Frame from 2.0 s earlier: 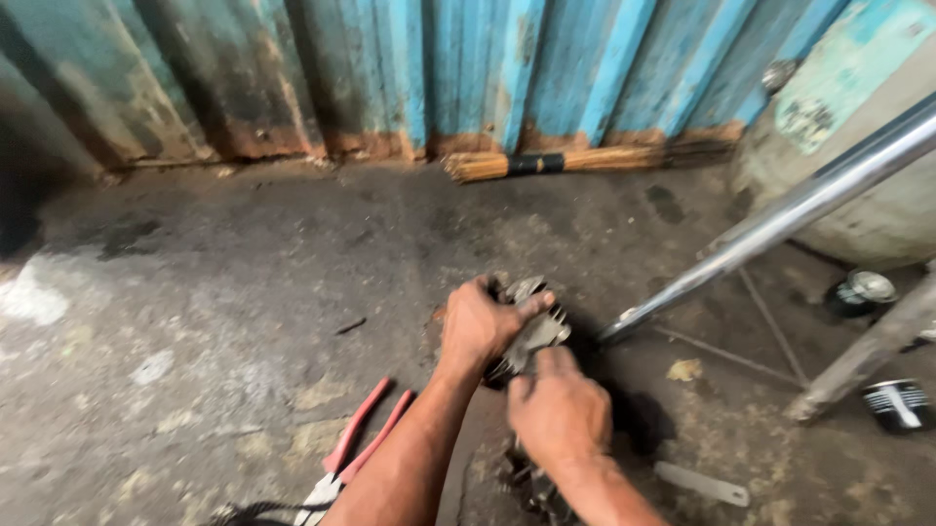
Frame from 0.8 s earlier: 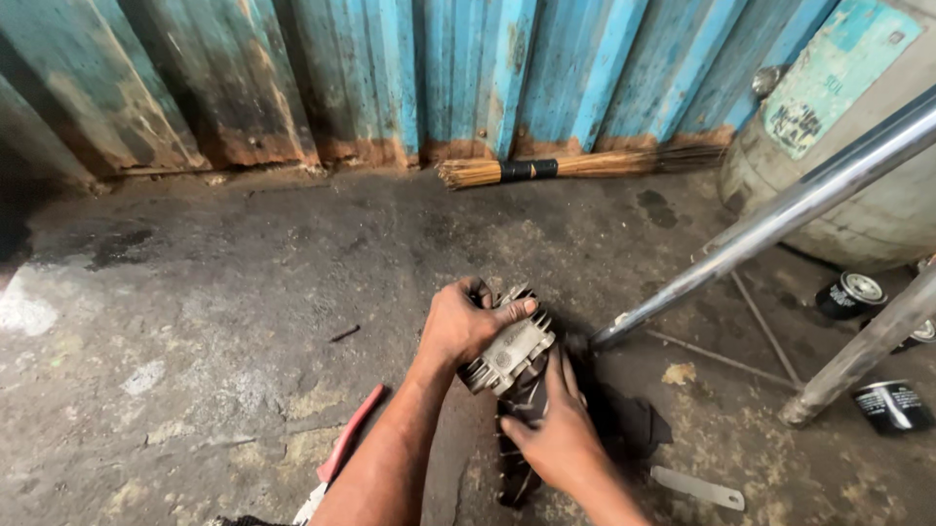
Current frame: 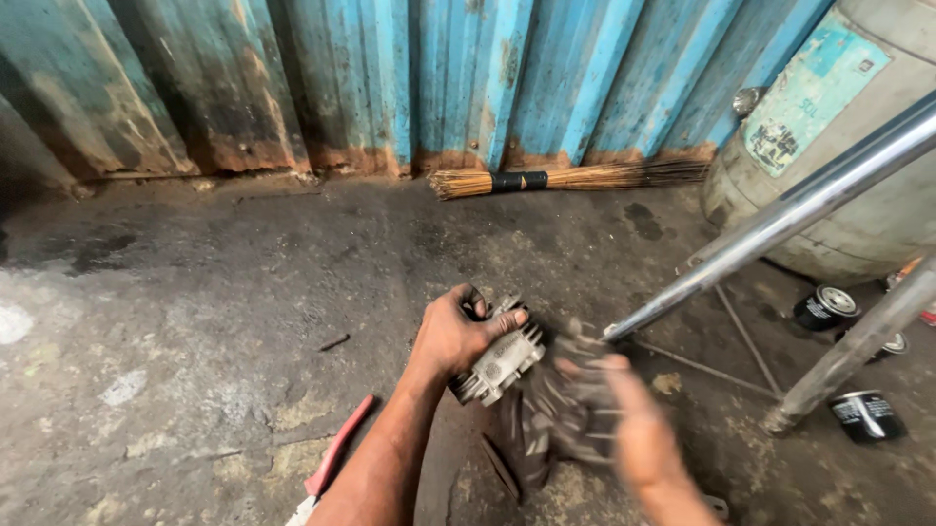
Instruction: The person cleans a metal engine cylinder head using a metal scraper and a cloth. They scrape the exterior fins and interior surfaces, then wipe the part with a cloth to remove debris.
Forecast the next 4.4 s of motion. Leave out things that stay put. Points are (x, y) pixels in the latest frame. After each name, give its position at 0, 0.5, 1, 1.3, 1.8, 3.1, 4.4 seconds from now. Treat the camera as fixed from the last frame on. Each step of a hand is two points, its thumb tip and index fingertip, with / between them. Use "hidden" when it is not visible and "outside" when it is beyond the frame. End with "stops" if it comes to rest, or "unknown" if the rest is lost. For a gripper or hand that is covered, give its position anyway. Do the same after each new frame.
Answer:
thin brown strip: (497, 466) (497, 466) (497, 466) (499, 459) hidden (568, 339) (552, 347)
left hand: (524, 319)/(474, 322) (523, 315)/(481, 320) (523, 314)/(478, 316) (527, 315)/(478, 318) (521, 323)/(480, 322) (514, 332)/(480, 325) (510, 336)/(480, 326)
right hand: (596, 369)/(575, 364) (549, 323)/(543, 325) (580, 444)/(590, 439) (511, 461)/(523, 443) (548, 454)/(534, 443) (560, 358)/(556, 346) (554, 365)/(549, 361)

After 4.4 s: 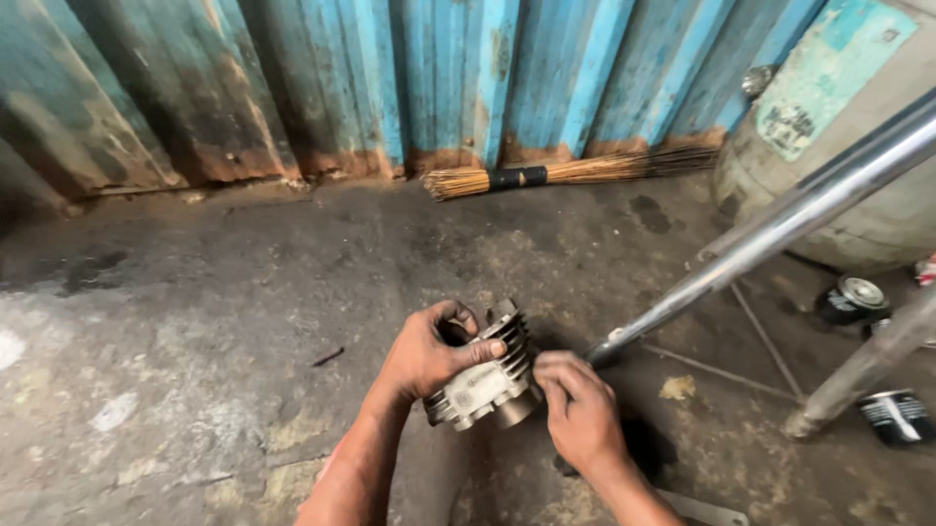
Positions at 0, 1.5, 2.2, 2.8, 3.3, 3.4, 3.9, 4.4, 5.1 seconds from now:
finned metal cylinder head: (483, 377) (518, 372) (500, 370) (498, 372) (500, 373) (500, 371) (497, 374) (503, 359) (503, 363)
thin brown strip: (537, 377) hidden (568, 376) (554, 398) (533, 383) (554, 387) (560, 388) (540, 397) (527, 387)
left hand: (501, 357)/(470, 345) (546, 338)/(498, 329) (521, 324)/(481, 317) (519, 329)/(480, 317) (520, 325)/(480, 310) (520, 327)/(479, 310) (519, 325)/(475, 311) stops
right hand: (549, 384)/(545, 380) (553, 386)/(556, 374) (540, 392)/(537, 372) (531, 389)/(530, 380) (535, 387)/(534, 371) (538, 386)/(536, 376) (544, 390)/(538, 381) (524, 400)/(521, 392) (529, 398)/(525, 386)

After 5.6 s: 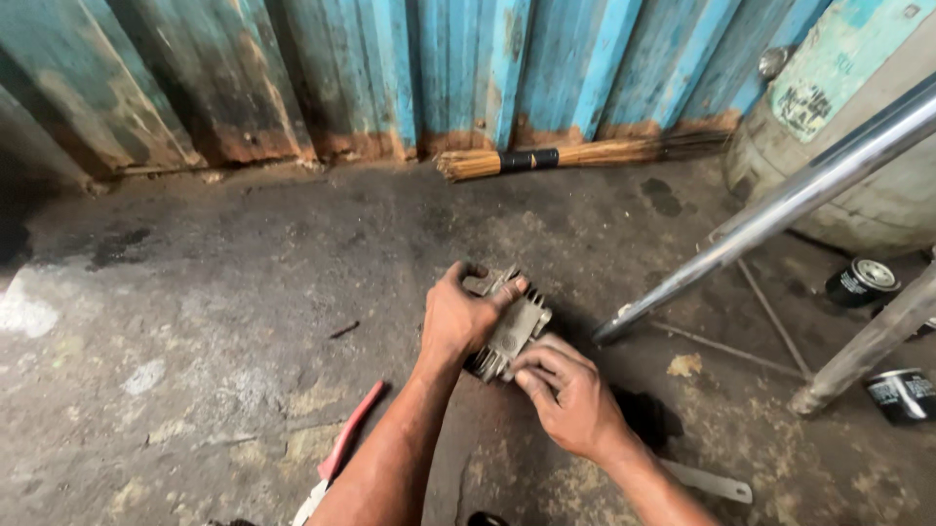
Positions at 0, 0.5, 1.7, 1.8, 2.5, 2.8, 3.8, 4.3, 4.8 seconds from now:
finned metal cylinder head: (507, 327) (511, 333) (509, 309) (507, 312) stops
flat metal scraper blade: (706, 482) (706, 482) (670, 436) (623, 369) (550, 299) (560, 317) (549, 276) (532, 278) (535, 284)
thin brown strip: (535, 371) (584, 331) (507, 486) stops
left hand: (522, 285)/(481, 281) (530, 290)/(478, 281) (529, 365)/(484, 268) (525, 372)/(486, 268) (515, 378)/(489, 265) stops
right hand: (522, 373)/(516, 371) (519, 373)/(511, 366) (670, 430)/(662, 399) (649, 388)/(636, 360) (549, 326)/(546, 313) (572, 316)/(552, 294) (542, 310)/(540, 308) (539, 314)/(541, 315) (539, 319)/(544, 324)

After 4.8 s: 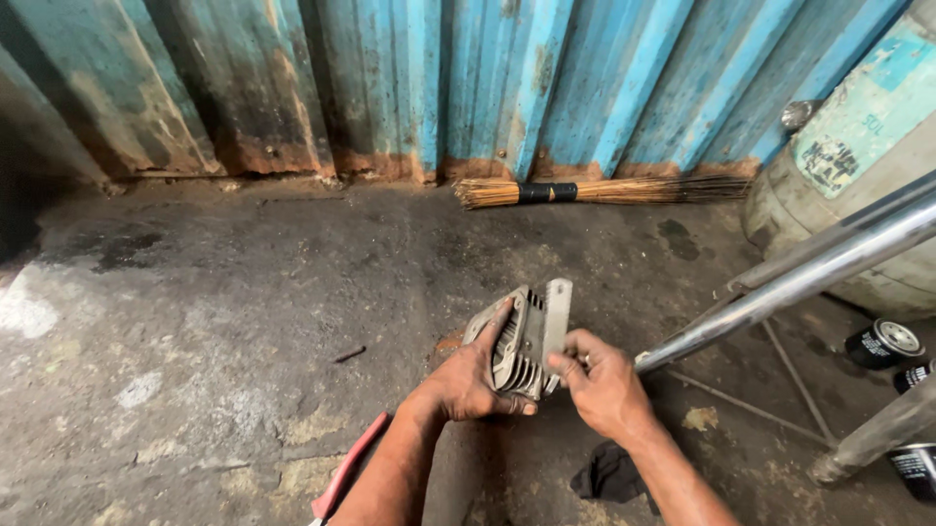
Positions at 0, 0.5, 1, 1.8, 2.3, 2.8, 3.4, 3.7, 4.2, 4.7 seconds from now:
flat metal scraper blade: (556, 324) (569, 321) (554, 322) (573, 323) (563, 320) (558, 324) (586, 317) (595, 356) (584, 383) (584, 388)
right hand: (552, 356)/(557, 361) (553, 355)/(557, 362) (549, 360)/(553, 362) (551, 354)/(556, 362) (550, 354)/(559, 359) (549, 354)/(556, 356) (565, 347)/(567, 347) (557, 353)/(570, 346) (545, 370)/(549, 364) (546, 370)/(552, 367)

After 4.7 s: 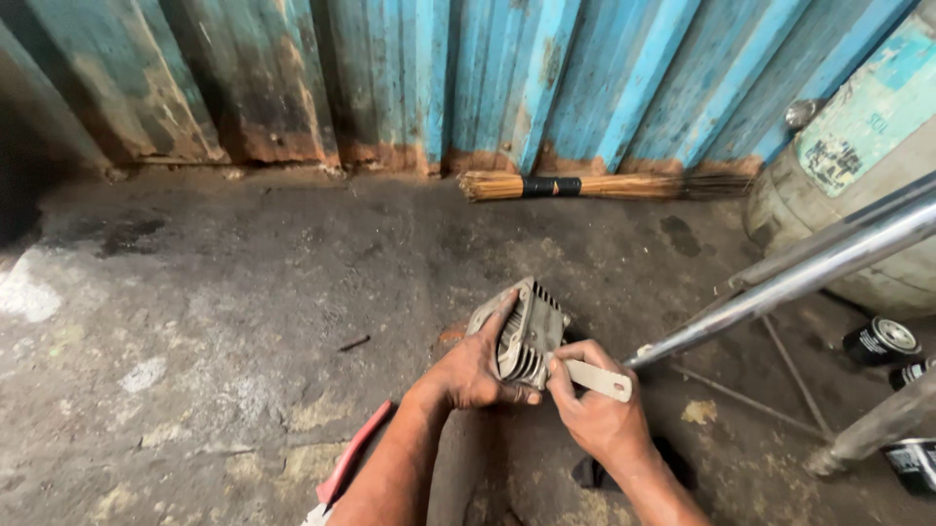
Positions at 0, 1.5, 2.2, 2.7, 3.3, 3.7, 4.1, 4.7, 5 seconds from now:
flat metal scraper blade: (591, 377) (595, 387) (587, 386) (593, 377) (600, 376) (584, 350) (595, 340) (600, 345) (600, 358)
right hand: (554, 359)/(560, 356) (552, 369)/(558, 365) (551, 366)/(557, 367) (557, 383)/(558, 378) (555, 364)/(559, 363) (553, 367)/(552, 363) (557, 352)/(558, 349) (563, 346)/(565, 336) (558, 352)/(563, 352)

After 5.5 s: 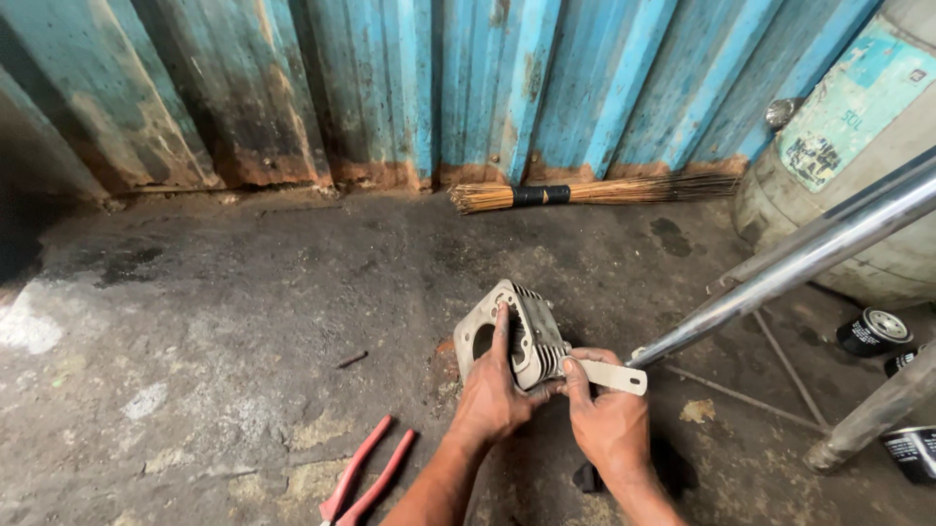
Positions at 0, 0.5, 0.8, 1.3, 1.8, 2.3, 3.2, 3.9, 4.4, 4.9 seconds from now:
flat metal scraper blade: (604, 376) (594, 384) (604, 378) (603, 381) (616, 364) (596, 344) (582, 349) (600, 354) (589, 356) (596, 345)
right hand: (568, 365)/(571, 358) (563, 370)/(569, 364) (566, 369)/(571, 365) (562, 371)/(572, 367) (575, 355)/(578, 347) (558, 344)/(564, 343) (548, 341)/(553, 343) (572, 357)/(568, 347) (564, 350)/(560, 341) (568, 341)/(564, 337)

